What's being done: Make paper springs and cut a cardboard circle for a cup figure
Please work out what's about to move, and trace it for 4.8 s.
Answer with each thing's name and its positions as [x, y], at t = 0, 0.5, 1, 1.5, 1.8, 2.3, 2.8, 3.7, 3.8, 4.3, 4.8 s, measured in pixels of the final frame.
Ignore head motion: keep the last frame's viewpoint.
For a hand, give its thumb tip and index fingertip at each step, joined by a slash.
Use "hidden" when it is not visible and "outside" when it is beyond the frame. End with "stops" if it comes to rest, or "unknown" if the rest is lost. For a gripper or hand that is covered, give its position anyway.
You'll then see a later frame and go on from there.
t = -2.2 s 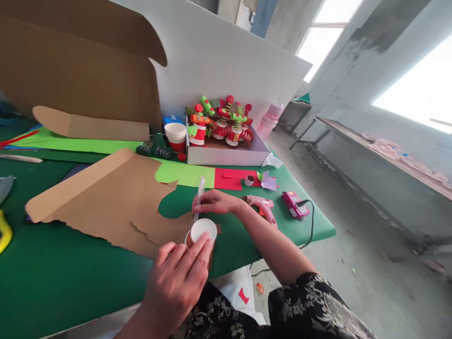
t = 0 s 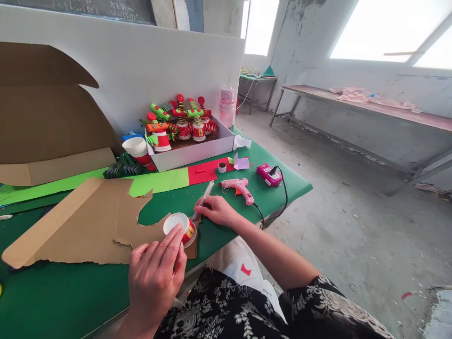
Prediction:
white pen: [203, 200] [210, 204] [213, 213] [214, 219] [215, 215] [217, 213] [216, 216] [214, 228] [215, 229] [209, 248] [203, 253]
left hand: [179, 243]/[188, 228] [179, 243]/[188, 226] [179, 242]/[190, 224] [180, 242]/[189, 225] [179, 242]/[187, 228] [181, 242]/[187, 228] [180, 242]/[188, 227] [167, 250]/[190, 226] stops
right hand: [194, 208]/[194, 211] [201, 214]/[199, 219] [202, 222]/[201, 226] [204, 226]/[201, 230] [204, 221]/[201, 225] [205, 220]/[202, 224] [205, 220]/[202, 226] [202, 234]/[198, 239] [201, 237]/[197, 242] [192, 250]/[189, 250] [188, 254]/[185, 253]

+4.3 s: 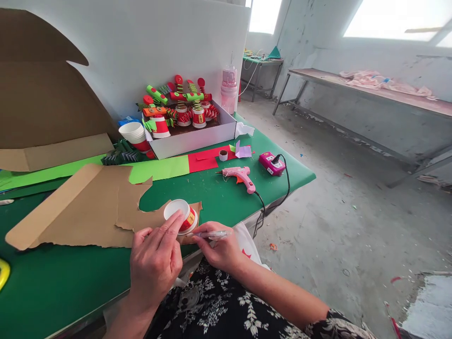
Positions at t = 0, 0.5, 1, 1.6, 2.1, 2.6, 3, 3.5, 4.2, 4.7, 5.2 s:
red and white paper cup: [182, 216] [182, 216] [181, 216] [181, 215] [181, 216] [181, 215] [178, 214] [106, 195] [172, 151] [123, 118] [101, 91]
white pen: [210, 234] [205, 238] [208, 230] [215, 223] [218, 219] [227, 204] [198, 173] [181, 155] [195, 150] [185, 154] [182, 156]
left hand: [170, 235]/[189, 213] [171, 235]/[188, 213] [172, 234]/[189, 212] [174, 233]/[188, 214] [174, 232]/[188, 214] [174, 232]/[186, 213] [179, 215]/[174, 215] [103, 195]/[62, 179] [174, 150]/[168, 137] [120, 109]/[100, 97] [104, 98]/[82, 83]
right hand: [193, 235]/[191, 236] [190, 239]/[186, 238] [195, 232]/[191, 233] [200, 227]/[196, 229] [205, 220]/[203, 224] [217, 198]/[211, 194] [196, 165]/[190, 165] [181, 156]/[174, 151] [195, 157]/[187, 149] [186, 160]/[177, 154] [184, 163]/[173, 158]

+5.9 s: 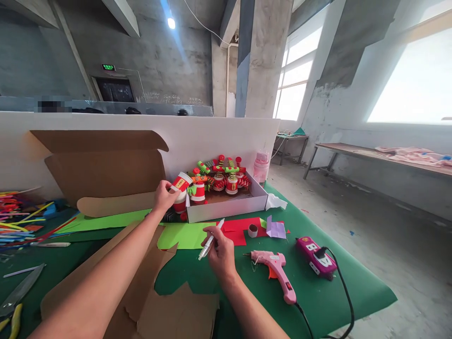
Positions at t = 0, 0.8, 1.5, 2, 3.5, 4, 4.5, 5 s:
red and white paper cup: [181, 185] [173, 199] stops
white pen: [211, 239] [216, 235] [227, 219] [231, 223] stops
large torn cardboard sheet: [138, 282] [138, 282] [138, 282] [138, 282] outside outside [106, 333] outside
scissors with red and yellow handles: [13, 306] [13, 306] [13, 306] [13, 306] hidden outside outside outside
left hand: [178, 189]/[171, 187] [205, 221]/[203, 221] [218, 221]/[218, 224] [110, 263]/[115, 267] unknown
right hand: [209, 238]/[201, 232] [215, 240]/[208, 226] [212, 234]/[210, 219] [209, 234]/[204, 225] outside outside outside outside

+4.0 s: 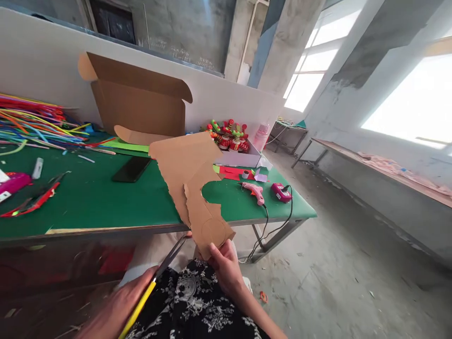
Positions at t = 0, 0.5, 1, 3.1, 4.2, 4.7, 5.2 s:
large torn cardboard sheet: [189, 179] [176, 176] [167, 177] [162, 202] [168, 204] [132, 132] [140, 137]
scissors with red and yellow handles: [154, 281] [160, 272] [164, 264] [87, 273] [76, 198] stops
right hand: [212, 240]/[213, 231] [204, 248]/[207, 243] [206, 253]/[207, 246] [225, 248]/[225, 244] [228, 246]/[226, 240] [229, 245]/[226, 240] [226, 242]/[224, 238]

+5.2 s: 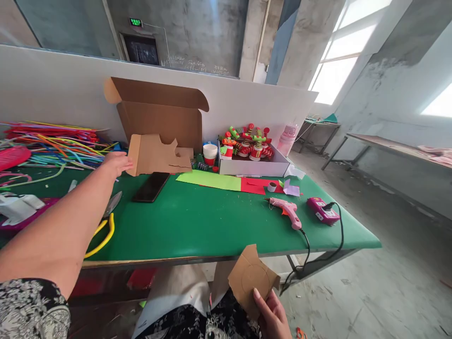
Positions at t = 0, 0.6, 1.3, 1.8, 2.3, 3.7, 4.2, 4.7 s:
small cardboard piece with traced circle: [252, 280] [230, 301] [245, 283] [243, 285] [251, 302] [246, 312] stops
scissors with red and yellow handles: [106, 221] [106, 221] [102, 220] hidden hidden [207, 310] stops
left hand: [144, 152]/[141, 150] [225, 292]/[218, 280] [98, 235]/[95, 232] unknown
right hand: [256, 289]/[252, 277] [251, 301]/[248, 291] [250, 287]/[245, 271] [254, 291]/[248, 273] [271, 287]/[258, 277] [263, 293]/[250, 282] stops

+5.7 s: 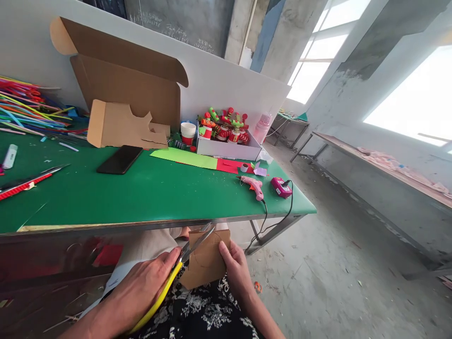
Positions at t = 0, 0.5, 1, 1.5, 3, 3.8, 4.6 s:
small cardboard piece with traced circle: [206, 258] [206, 258] [206, 260] [209, 255] [214, 238] stops
scissors with red and yellow handles: [177, 266] [177, 266] [174, 270] [170, 268] [183, 255] stops
left hand: [171, 271]/[181, 252] [165, 273]/[178, 258] [166, 273]/[175, 267] [168, 270]/[173, 267] [176, 260]/[185, 252] [177, 260]/[185, 249] [171, 267]/[183, 252]

